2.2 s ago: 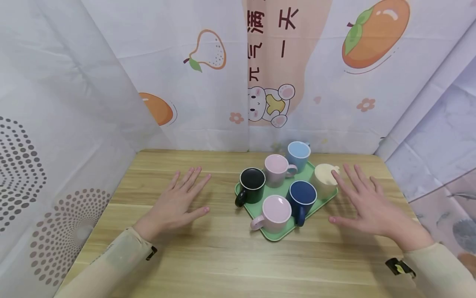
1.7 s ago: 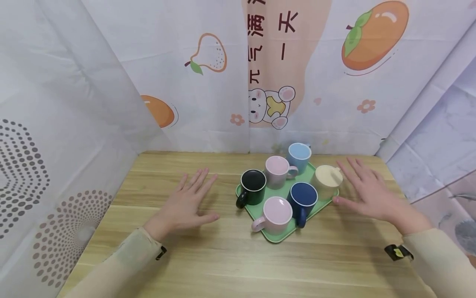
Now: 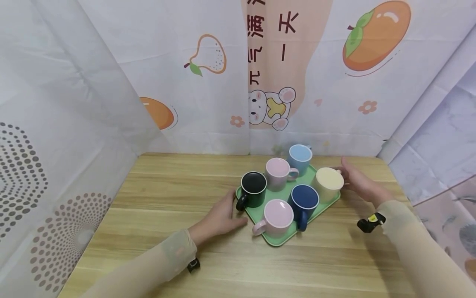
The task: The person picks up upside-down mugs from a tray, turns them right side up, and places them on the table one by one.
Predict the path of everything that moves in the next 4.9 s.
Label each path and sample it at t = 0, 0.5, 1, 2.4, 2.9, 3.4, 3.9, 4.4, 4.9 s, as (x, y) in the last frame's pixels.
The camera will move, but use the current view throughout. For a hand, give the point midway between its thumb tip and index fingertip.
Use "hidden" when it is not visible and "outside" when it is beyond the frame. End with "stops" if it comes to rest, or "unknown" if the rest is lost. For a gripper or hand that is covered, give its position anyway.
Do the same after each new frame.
green tray: (290, 199) (288, 203) (280, 207) (261, 207) stops
left hand: (241, 206) (237, 207) (228, 208) (212, 198) (211, 197) (212, 196) (203, 188) (226, 208) (229, 209)
right hand: (338, 164) (337, 171) (330, 185) (305, 202) (304, 207) (304, 208) (321, 181) (310, 177) (306, 179)

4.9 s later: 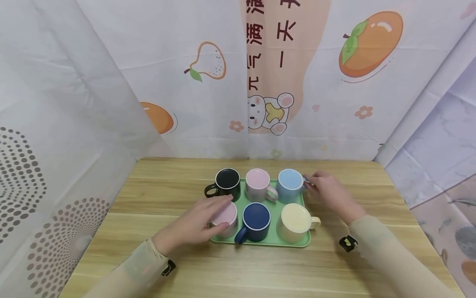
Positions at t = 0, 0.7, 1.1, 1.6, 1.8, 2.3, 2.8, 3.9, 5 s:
light blue mug: (290, 185) (291, 185) (305, 169) (302, 166) (305, 163) (302, 159) (307, 163) (299, 161) (291, 157)
left hand: (228, 213) (229, 214) (229, 214) (228, 214) (229, 214) (230, 214) (230, 213) (291, 182) (284, 180)
right hand: (305, 183) (308, 180) (322, 162) (311, 175) (303, 179) (292, 185) (289, 189) (286, 186) (281, 188)

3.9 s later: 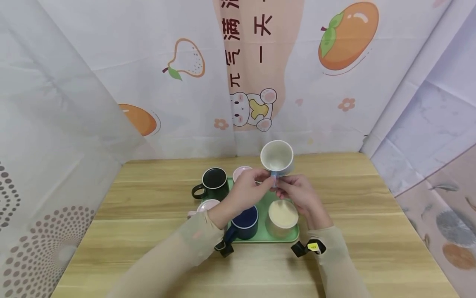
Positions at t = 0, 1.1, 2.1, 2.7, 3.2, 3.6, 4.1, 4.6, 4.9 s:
light blue mug: (277, 158) (271, 154) (212, 146) (177, 154) (174, 164) (169, 166) stops
left hand: (276, 179) (269, 177) (203, 163) (170, 167) (170, 175) (167, 178) (167, 178) (165, 180) (160, 177)
right hand: (272, 183) (267, 185) (279, 214) stops

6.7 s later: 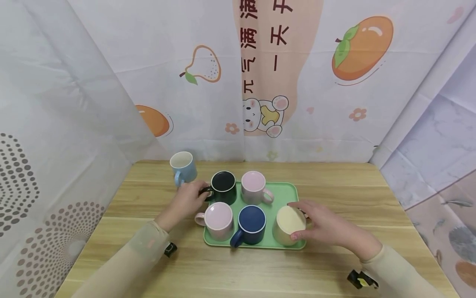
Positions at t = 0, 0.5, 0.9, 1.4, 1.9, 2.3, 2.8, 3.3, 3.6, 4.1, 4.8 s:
black mug: (224, 187) (220, 179) (216, 161) (207, 148) (209, 157) (224, 156) (241, 161) (254, 162) (256, 163) (263, 162) (262, 160)
left hand: (205, 193) (198, 180) (192, 161) (209, 165) (227, 175) (236, 182) (249, 186) (258, 184) stops
right hand: (289, 223) (289, 224) (289, 223) (289, 223) (289, 223) (288, 223) (275, 205) (256, 189) (257, 189) (259, 187) (262, 186)

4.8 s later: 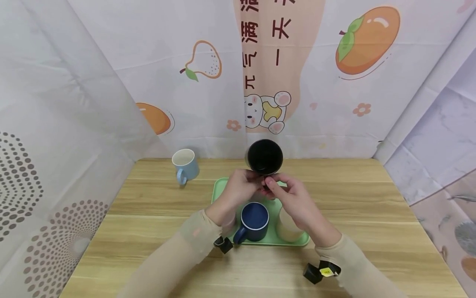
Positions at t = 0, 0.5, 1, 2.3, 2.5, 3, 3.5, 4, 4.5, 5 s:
black mug: (264, 157) (268, 153) (279, 147) (315, 146) (320, 149) (324, 157) (324, 162) stops
left hand: (264, 181) (251, 180) (234, 191) (223, 215) stops
right hand: (264, 184) (270, 179) (281, 172) (318, 163) (323, 163) (329, 169) (329, 173) (328, 174) (332, 173) (324, 187)

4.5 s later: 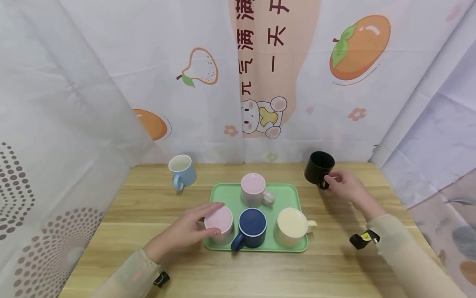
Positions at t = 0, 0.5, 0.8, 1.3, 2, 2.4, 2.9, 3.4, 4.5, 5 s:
cream yellow mug: (292, 227) (292, 227) (292, 227) (292, 227) (291, 227) (290, 226) (286, 222) (289, 207) (283, 193) (290, 177)
right hand: (329, 177) (321, 191) (314, 210) (308, 227) (310, 228) (309, 225) (304, 210) (307, 190) (297, 191) (288, 193)

